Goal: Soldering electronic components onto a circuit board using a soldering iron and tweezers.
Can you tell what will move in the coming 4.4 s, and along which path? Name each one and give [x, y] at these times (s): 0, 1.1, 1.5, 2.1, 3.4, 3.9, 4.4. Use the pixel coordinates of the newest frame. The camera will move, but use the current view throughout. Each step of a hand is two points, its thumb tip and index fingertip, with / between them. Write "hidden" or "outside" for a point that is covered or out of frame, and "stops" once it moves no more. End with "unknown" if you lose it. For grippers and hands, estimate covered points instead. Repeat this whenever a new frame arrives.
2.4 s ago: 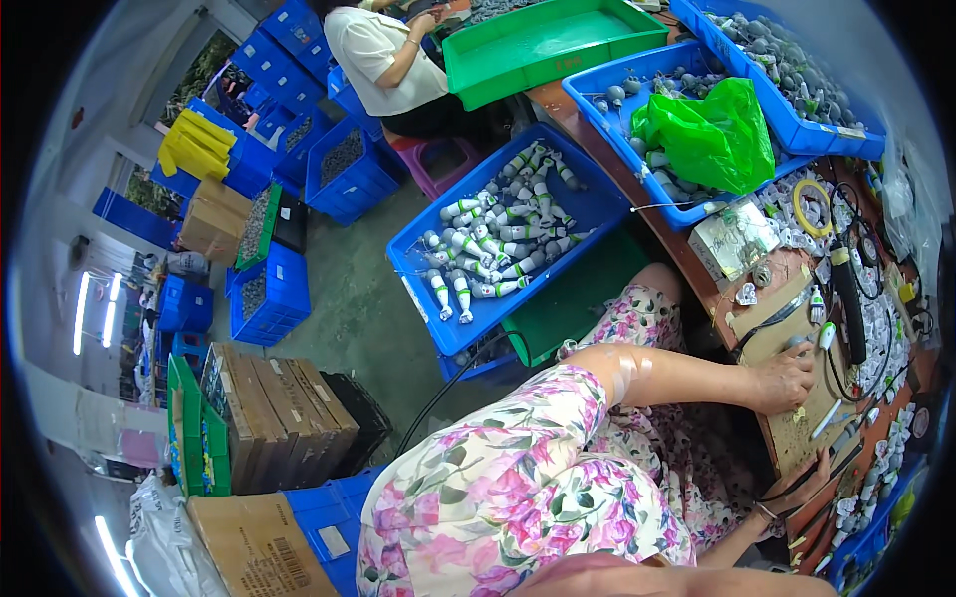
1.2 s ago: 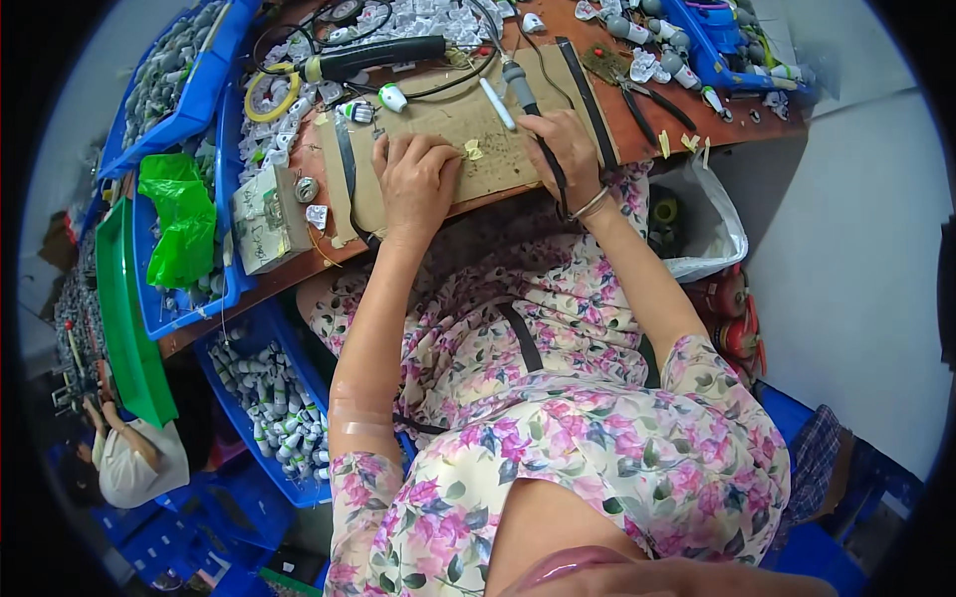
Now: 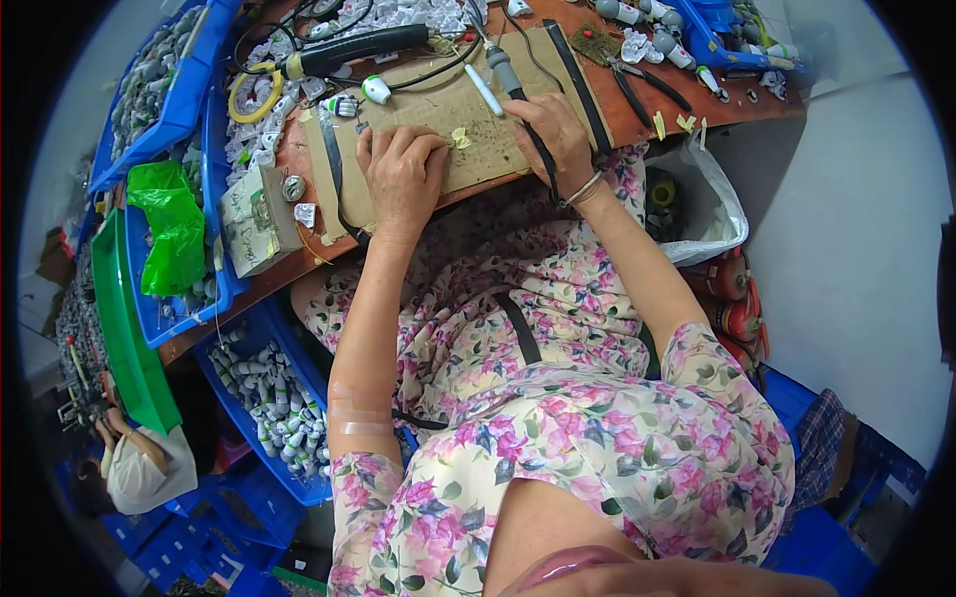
grey-handled soldering iron: [505, 73] [505, 74] [505, 71] outside [532, 4] stops
grey and white bulb-shaped device: hidden [363, 131] [362, 127] [371, 132] [372, 131] [347, 134] [408, 117]
right hand: [514, 122]/[509, 103] [514, 123]/[507, 104] [515, 119]/[511, 98] outside [461, 129]/[471, 121] [450, 132]/[459, 121] [495, 104]/[503, 96]

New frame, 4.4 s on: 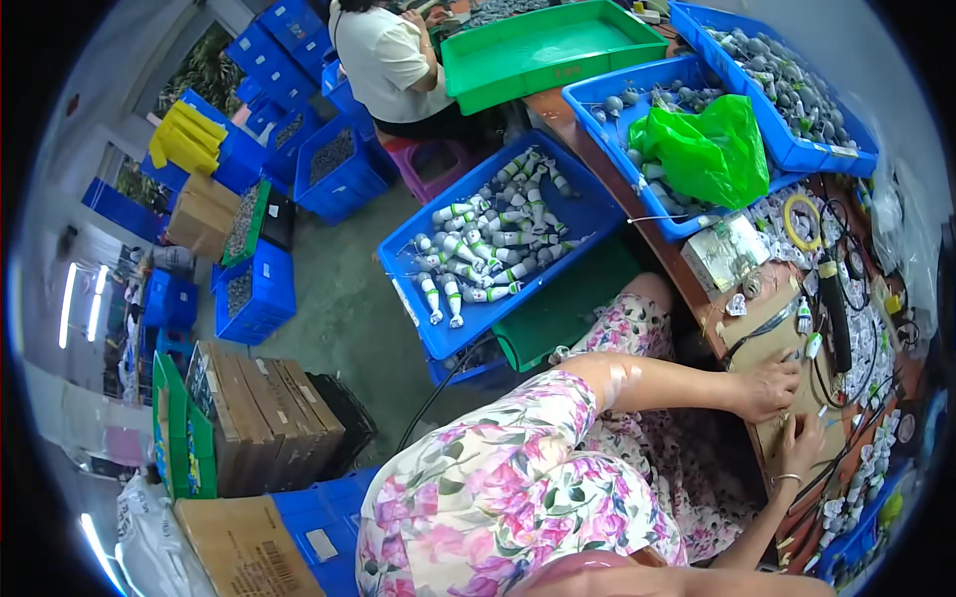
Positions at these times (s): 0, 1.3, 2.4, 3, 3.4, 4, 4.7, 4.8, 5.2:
grey and white bulb-shaped device: [787, 358] [782, 339] [785, 342] [787, 342] [768, 365] [762, 380] [767, 349] stops
small yellow tape scrap: hidden hidden [782, 418] [778, 425] [771, 457] hidden hidden hidden hidden
left hand: [775, 415]/[774, 407] [769, 399]/[775, 394] [772, 403]/[777, 401] [772, 405]/[780, 401] [777, 356]/[792, 352] [751, 378]/[779, 370] [735, 274]/[747, 266] [732, 265]/[744, 257] [729, 267]/[744, 260]
right hand: [792, 420]/[798, 424] [783, 407]/[786, 408] [775, 420]/[780, 416] [772, 430]/[775, 428] [772, 452]/[780, 454] [790, 311]/[786, 310] [746, 268]/[743, 277] stops

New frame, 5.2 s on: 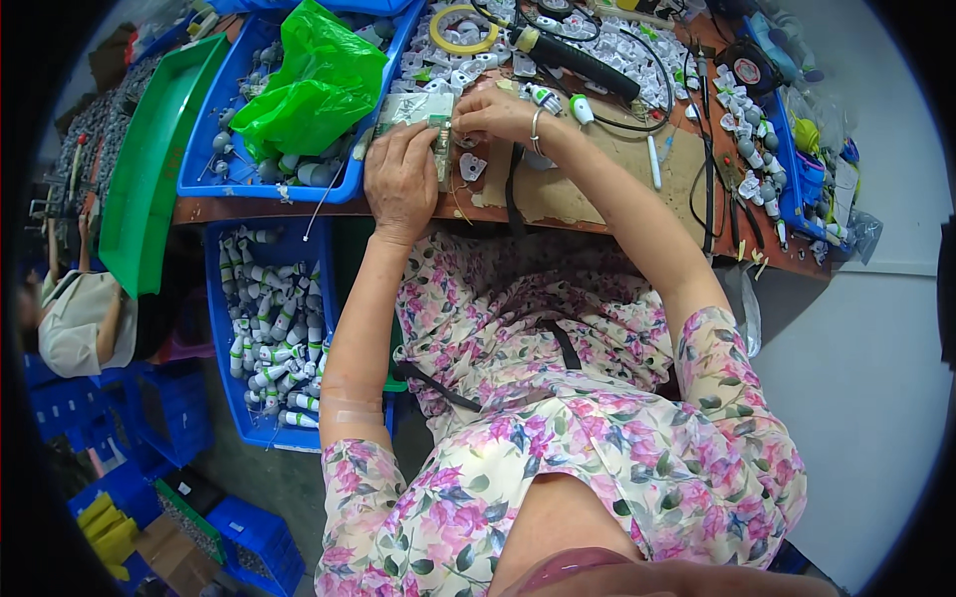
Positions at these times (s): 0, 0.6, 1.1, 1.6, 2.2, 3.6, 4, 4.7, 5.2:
grey and white bulb-shaped device: [538, 160] [538, 160] [535, 151] [536, 150] [535, 150] hidden [546, 157] [601, 190] [556, 197]
left hand: [427, 148]/[433, 128] [417, 152]/[426, 132] [411, 149]/[421, 130] [406, 148]/[415, 129] [408, 148]/[418, 130] [431, 158]/[440, 139] [478, 151]/[481, 127] [592, 219]/[585, 184] [543, 182]/[539, 164]
right hand: [447, 127]/[453, 140] [564, 84]/[558, 74] [562, 184]/[549, 151] [558, 188]/[549, 152] [566, 189]/[551, 149] [501, 149]/[504, 130] [548, 177]/[546, 141] [611, 178]/[598, 176] [553, 217]/[554, 182]

